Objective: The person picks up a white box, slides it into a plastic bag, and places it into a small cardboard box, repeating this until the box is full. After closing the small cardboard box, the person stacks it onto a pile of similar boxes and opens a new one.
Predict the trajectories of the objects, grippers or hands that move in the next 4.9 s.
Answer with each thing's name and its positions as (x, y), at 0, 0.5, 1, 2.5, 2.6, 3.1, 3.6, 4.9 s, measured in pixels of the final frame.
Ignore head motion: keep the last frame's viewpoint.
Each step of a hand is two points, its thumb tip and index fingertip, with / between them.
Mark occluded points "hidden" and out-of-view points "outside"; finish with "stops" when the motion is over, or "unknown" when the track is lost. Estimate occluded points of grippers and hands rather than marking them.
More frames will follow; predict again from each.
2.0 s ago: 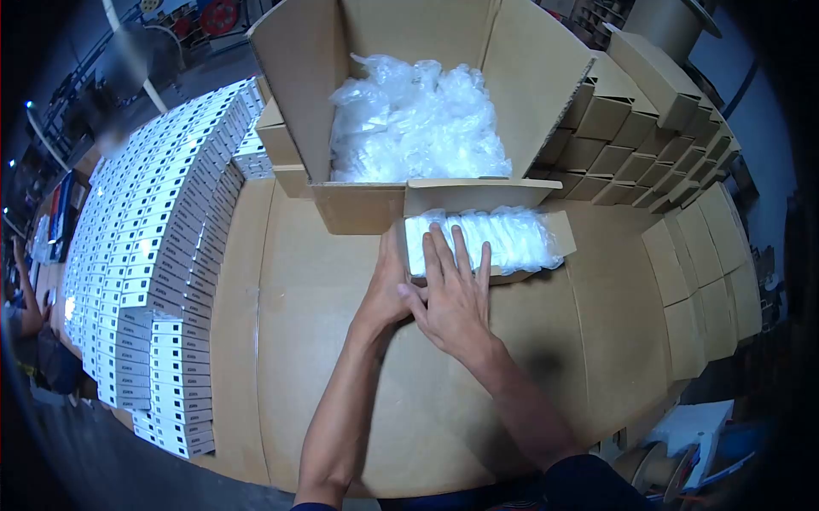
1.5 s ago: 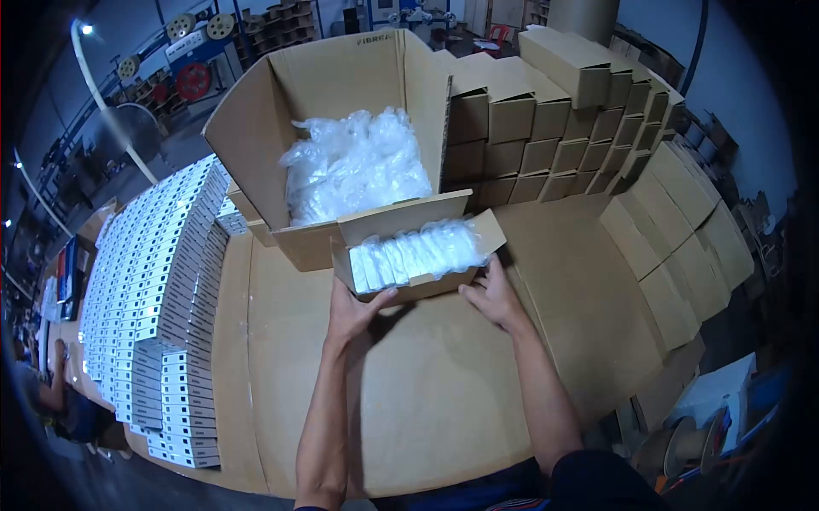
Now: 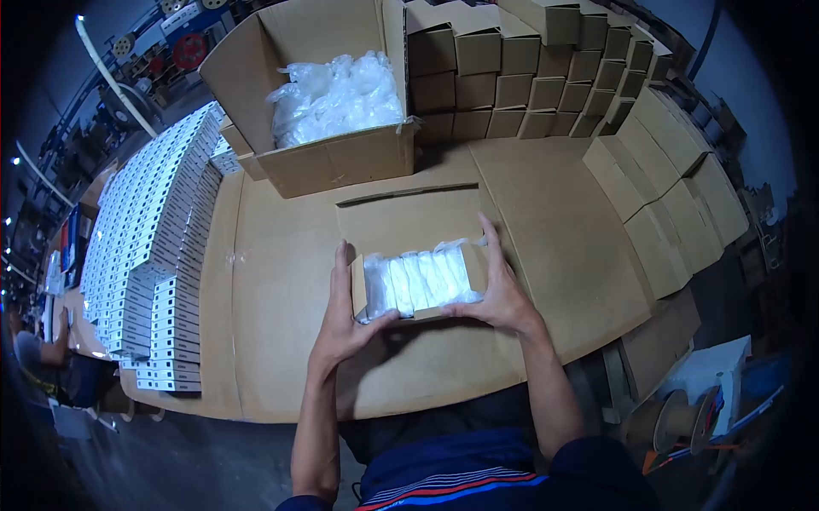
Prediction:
small cardboard box filled with bagged white boxes: (417, 280) (420, 279) (424, 283) (422, 280) (422, 279) (411, 249) stops
left hand: (398, 316)/(341, 244) (415, 310)/(339, 222) (398, 316)/(379, 289) (410, 324)/(419, 295) (409, 325)/(419, 295) (400, 287)/(400, 272) (401, 288)/(399, 286) (402, 282)/(386, 260)
right hand: (444, 317)/(484, 216) (441, 303)/(472, 256) (454, 299)/(488, 272) (482, 304)/(483, 295) (478, 311)/(474, 303) (451, 285)/(448, 276) (428, 289)/(432, 290) (437, 281)/(462, 239)

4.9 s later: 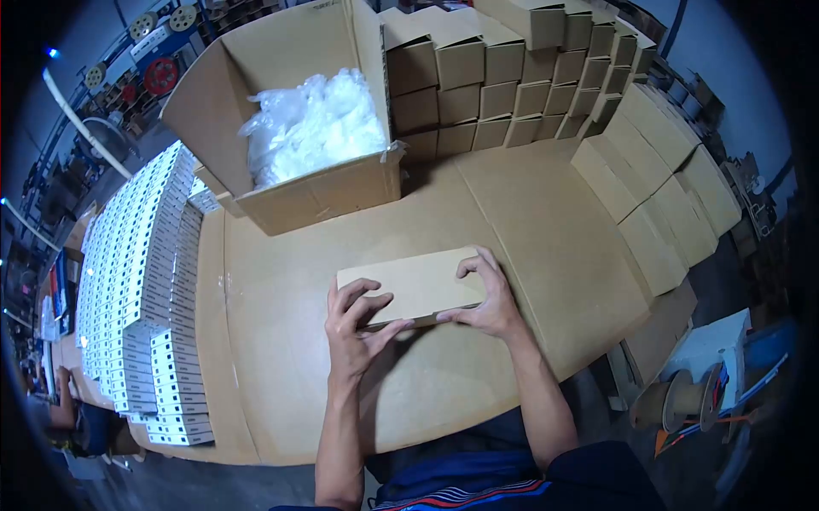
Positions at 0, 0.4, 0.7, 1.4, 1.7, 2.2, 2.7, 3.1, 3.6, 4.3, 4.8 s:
small cardboard box filled with bagged white boxes: (412, 287) (433, 303) (550, 282) (711, 204) (707, 199) stops
small empty cardboard box: (525, 19) (525, 19) (525, 19) (525, 19) (525, 19) (525, 19) (525, 19) (525, 19) (523, 2) outside (430, 329)
left hand: (404, 323)/(385, 303) (392, 344)/(372, 303) (503, 299)/(498, 254) (689, 175)/(707, 155) (691, 171)/(702, 151) (690, 166)/(700, 149) (690, 161)/(697, 145) (682, 122)/(680, 93) outside outside (361, 295)/(386, 281)
right hand: (440, 317)/(461, 272) (476, 342)/(512, 271) (583, 334)/(621, 296) (724, 235)/(743, 227) (721, 229)/(742, 224) (720, 230)/(742, 224) (719, 230)/(740, 230) (715, 187)/(728, 174) (532, 20)/outside (622, 47)/(650, 13) (479, 354)/(483, 287)

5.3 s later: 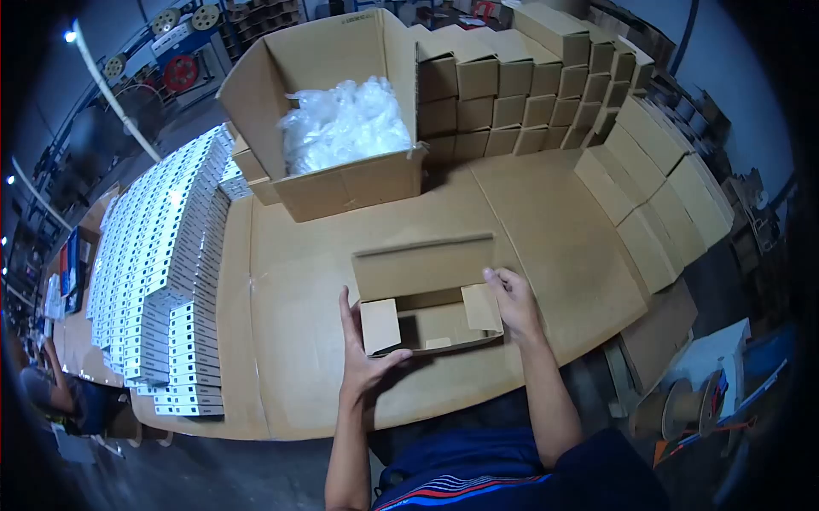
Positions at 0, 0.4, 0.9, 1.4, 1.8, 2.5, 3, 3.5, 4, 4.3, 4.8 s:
small empty cardboard box: (429, 319) (431, 323) (424, 320) (409, 259) (401, 208) stops
flat white product box: hidden hidden hidden hidden hidden hidden hidden (163, 304) (242, 259) (333, 137) (373, 71)
left hand: (416, 353)/(342, 289) (415, 355)/(355, 295) (335, 331)/(346, 302) (348, 254)/(337, 234) (333, 204)/(331, 197) (340, 217)/(332, 210) (172, 307)/(149, 291) (167, 315)/(158, 302) (260, 296)/(246, 279) (284, 146)/(282, 133) (298, 62)/(295, 63)
right hand: (486, 271)/(486, 290) (491, 278)/(487, 284) (482, 312)/(495, 278) (462, 247)/(460, 217) (455, 174)/(449, 175) (473, 176)/(476, 174) (218, 291)/(193, 272) (196, 278)/(167, 266) (245, 263)/(234, 257) (336, 155)/(323, 156) (356, 89)/(358, 69)

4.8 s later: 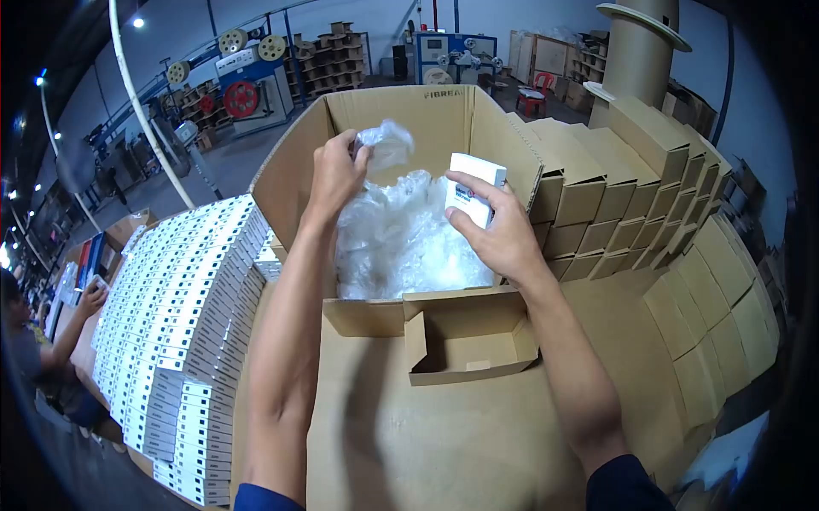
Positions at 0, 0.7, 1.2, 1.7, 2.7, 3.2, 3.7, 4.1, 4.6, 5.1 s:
flat white product box: (473, 190) (512, 457) (501, 508) (509, 499) (523, 491) (519, 489) (573, 500) (538, 510) outside (504, 495)
clear plastic bag: (384, 144) (480, 505) outside outside (487, 488) (480, 504) outside outside outside outside
left hand: (367, 147)/(364, 145) (465, 491)/(459, 492) (457, 507)/outside outside (475, 509)/(463, 490) outside/(472, 487) outside/(478, 508) outside/(476, 509) outside/(479, 496) outside/(485, 497)
right hand: (448, 215)/(451, 181) (497, 484)/(493, 477) outside outside (512, 506)/(512, 501) (507, 509)/(503, 501) (575, 508)/(614, 491) outside outside (539, 491)/(515, 474)

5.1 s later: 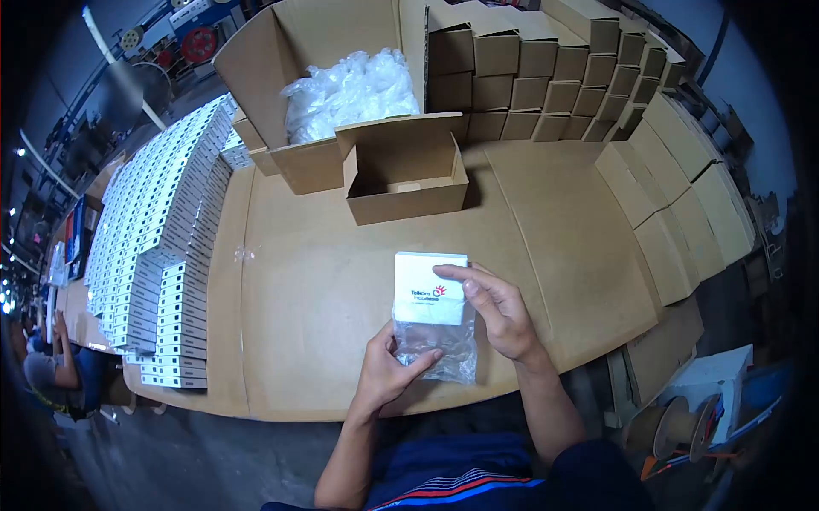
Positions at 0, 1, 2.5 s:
flat white product box: (430, 289) (424, 308) (420, 331)
clear plastic bag: (435, 345) (426, 329) (412, 324)
left hand: (440, 353)/(428, 323) (385, 323)/(390, 301) (381, 307)/(392, 291)
right hand: (466, 282)/(441, 268) (459, 315)/(460, 308) (431, 342)/(430, 318)

